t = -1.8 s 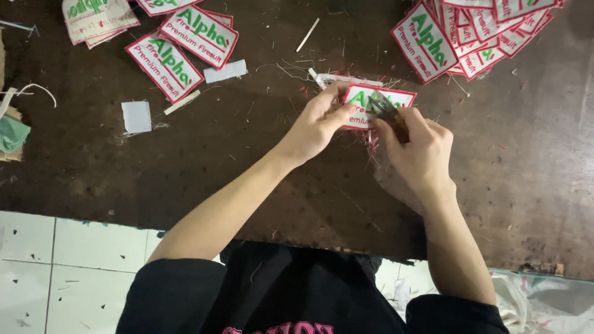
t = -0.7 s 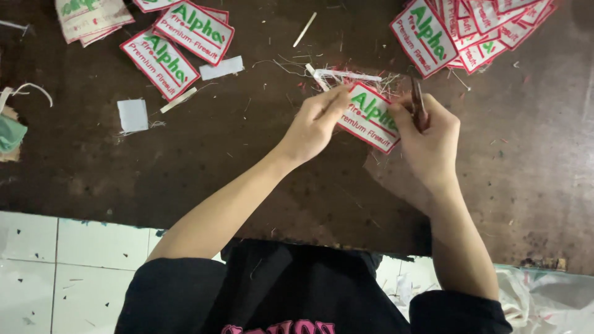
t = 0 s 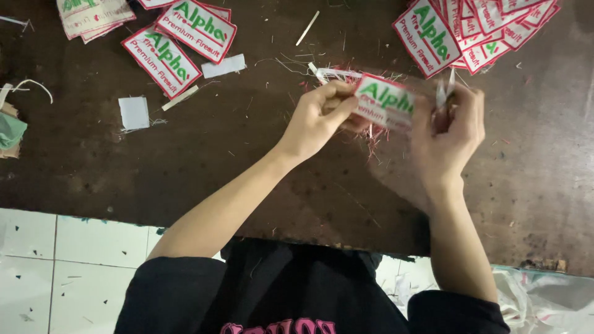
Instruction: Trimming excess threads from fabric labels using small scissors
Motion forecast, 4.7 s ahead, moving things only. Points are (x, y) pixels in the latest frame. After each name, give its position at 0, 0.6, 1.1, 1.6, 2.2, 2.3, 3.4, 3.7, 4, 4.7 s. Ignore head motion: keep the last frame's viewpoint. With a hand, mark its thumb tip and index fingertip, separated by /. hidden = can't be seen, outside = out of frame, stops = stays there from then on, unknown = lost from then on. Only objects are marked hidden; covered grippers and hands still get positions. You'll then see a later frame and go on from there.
red-bordered white Alpha fabric label: (386, 103) (384, 84) (386, 88) (390, 86) (389, 90) (389, 88) (392, 78) (394, 80) (398, 83) (382, 69)
small metal thread snips: (443, 104) (385, 105) (388, 105) (390, 103) (386, 110) (386, 110) (385, 109) (386, 110) (386, 113) (377, 120)
left hand: (361, 102)/(367, 95) (350, 93)/(359, 87) (354, 98)/(365, 93) (349, 95)/(360, 93) (348, 100)/(362, 98) (349, 100)/(362, 98) (356, 103)/(360, 91) (358, 107)/(364, 97) (355, 107)/(361, 100) (350, 95)/(354, 93)
right hand: (425, 92)/(441, 85) (374, 107)/(395, 90) (370, 115)/(399, 99) (382, 115)/(406, 104) (376, 115)/(394, 106) (374, 118)/(393, 108) (375, 117)/(398, 106) (374, 121)/(398, 110) (377, 119)/(395, 113) (367, 132)/(391, 117)

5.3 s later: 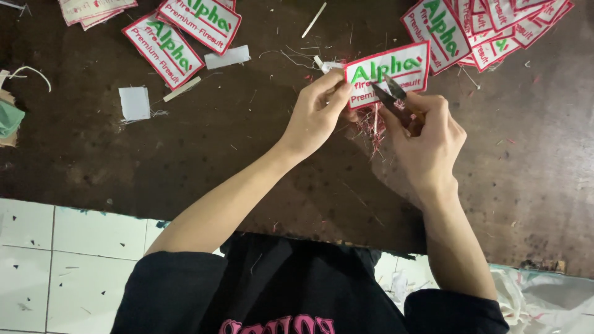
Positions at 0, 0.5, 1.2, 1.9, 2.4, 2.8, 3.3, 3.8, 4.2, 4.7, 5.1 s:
red-bordered white Alpha fabric label: (387, 75) (389, 78) (379, 86) (382, 84) (385, 94) (385, 96) (383, 97) (379, 91) (384, 103) (383, 101) (388, 114)
small metal thread snips: (398, 102) (398, 102) (391, 97) (393, 104) (396, 101) (396, 104) (396, 105) (402, 101) (432, 101) (399, 115) (407, 107)
left hand: (352, 87)/(362, 84) (349, 88)/(358, 89) (366, 98)/(376, 92) (360, 93)/(367, 98) (360, 96)/(370, 98) (362, 96)/(371, 89) (357, 97)/(369, 83) (358, 97)/(372, 73) (359, 113)/(374, 93) (376, 116)/(386, 95) (376, 116)/(389, 111)
right hand: (384, 108)/(413, 99) (382, 108)/(416, 103) (399, 102)/(398, 105) (385, 111)/(408, 106) (387, 107)/(410, 103) (387, 107)/(406, 106) (387, 108)/(405, 105) (391, 106)/(416, 105) (423, 99)/(432, 88) (382, 99)/(390, 104) (404, 108)/(417, 100)

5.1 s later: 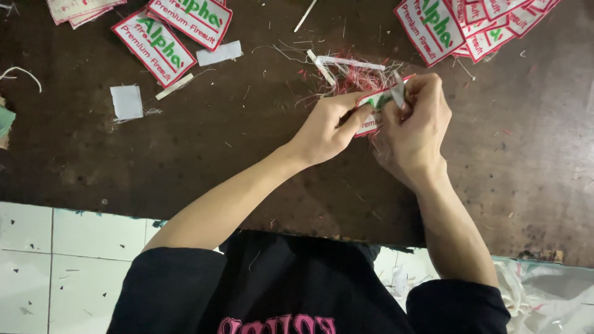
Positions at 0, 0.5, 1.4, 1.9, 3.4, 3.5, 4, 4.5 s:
red-bordered white Alpha fabric label: (382, 107) (368, 82) (367, 85) (366, 88) (374, 86) (373, 86) (371, 89) (366, 94)
small metal thread snips: (402, 99) (395, 95) (388, 98) (385, 98) (384, 97) (381, 99) (374, 104) (423, 94)
left hand: (370, 109)/(383, 103) (357, 80)/(367, 84) (355, 81)/(364, 89) (350, 89)/(355, 100) (355, 93)/(369, 84) (359, 92)/(369, 78) (351, 92)/(358, 92) (366, 105)/(359, 78)
right hand: (399, 100)/(411, 92) (384, 101)/(406, 89) (374, 104)/(398, 93) (375, 100)/(393, 92) (369, 103)/(397, 93) (365, 106)/(394, 95) (356, 110)/(382, 105) (399, 91)/(402, 101)

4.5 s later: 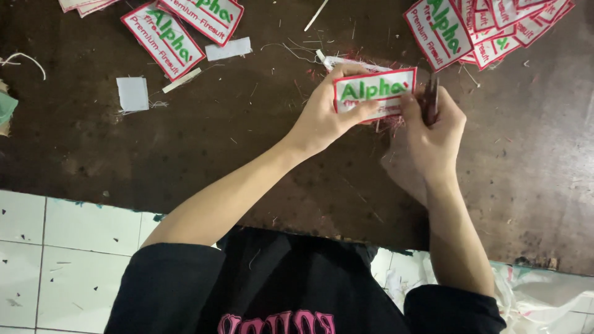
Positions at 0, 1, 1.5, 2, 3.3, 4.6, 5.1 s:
red-bordered white Alpha fabric label: (376, 96) (384, 91) (368, 70) (377, 74) (366, 63) (374, 71) (389, 71)
small metal thread snips: (432, 98) (440, 102) (428, 96) (420, 94) (391, 101) stops
left hand: (378, 106)/(371, 79) (308, 47)/(359, 59) (358, 74)/(375, 79) (369, 78)/(381, 99) (353, 69)/(372, 78) (366, 83)/(375, 76) (357, 90)/(365, 97)
right hand: (409, 94)/(410, 104) (420, 97)/(425, 115) (400, 105)/(397, 123) (386, 95)/(382, 118) (377, 110)/(398, 99) (377, 113)/(389, 108) (376, 111)/(394, 108)

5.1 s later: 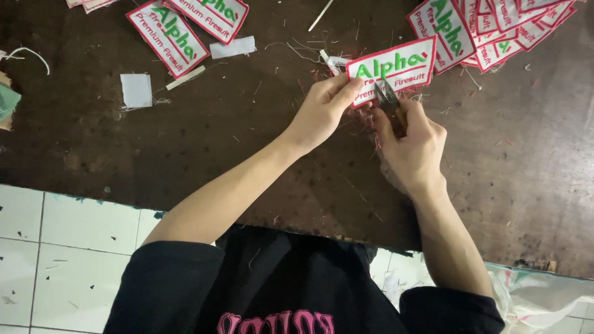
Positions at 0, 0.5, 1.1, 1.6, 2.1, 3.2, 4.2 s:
red-bordered white Alpha fabric label: (392, 71) (393, 73) (391, 68) (394, 74) (392, 74) (398, 87) (377, 76)
small metal thread snips: (391, 104) (390, 107) (395, 106) (394, 102) (394, 100) (401, 113) (468, 100)
left hand: (360, 90)/(368, 97) (369, 89)/(379, 82) (365, 88)/(374, 74) (372, 93)/(382, 75) (368, 93)/(382, 92) (373, 111)/(386, 96) (361, 82)/(370, 76)
right hand: (379, 112)/(396, 108) (380, 111)/(390, 109) (383, 112)/(398, 114) (380, 110)/(397, 107) (395, 107)/(389, 107) (382, 102)/(401, 87) (451, 96)/(477, 79)

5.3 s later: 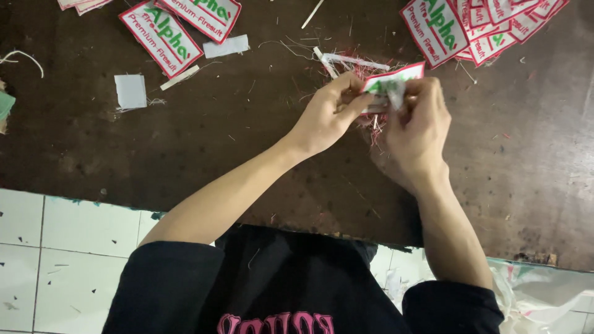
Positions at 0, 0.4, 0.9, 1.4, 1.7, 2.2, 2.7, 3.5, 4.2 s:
red-bordered white Alpha fabric label: (393, 88) (381, 95) (373, 77) (377, 78) (377, 79) (381, 80) (358, 72) (349, 68) (346, 60)
small metal thread snips: (400, 100) (390, 113) (401, 102) (392, 101) (392, 101) (432, 91) (422, 90) (400, 97) (401, 99)
left hand: (372, 100)/(373, 99) (372, 102)/(377, 93) (360, 80)/(366, 76) (357, 84)/(363, 80) (361, 86)/(367, 81) (367, 87)/(374, 82) (360, 82)/(370, 74) (362, 84)/(365, 72) (346, 70)/(355, 62)
right hand: (397, 99)/(407, 92) (385, 106)/(400, 103) (387, 106)/(407, 96) (378, 103)/(391, 101) (381, 103)/(393, 104) (411, 87)/(411, 103) (407, 94)/(421, 87) (385, 105)/(404, 89) (384, 109)/(399, 95)

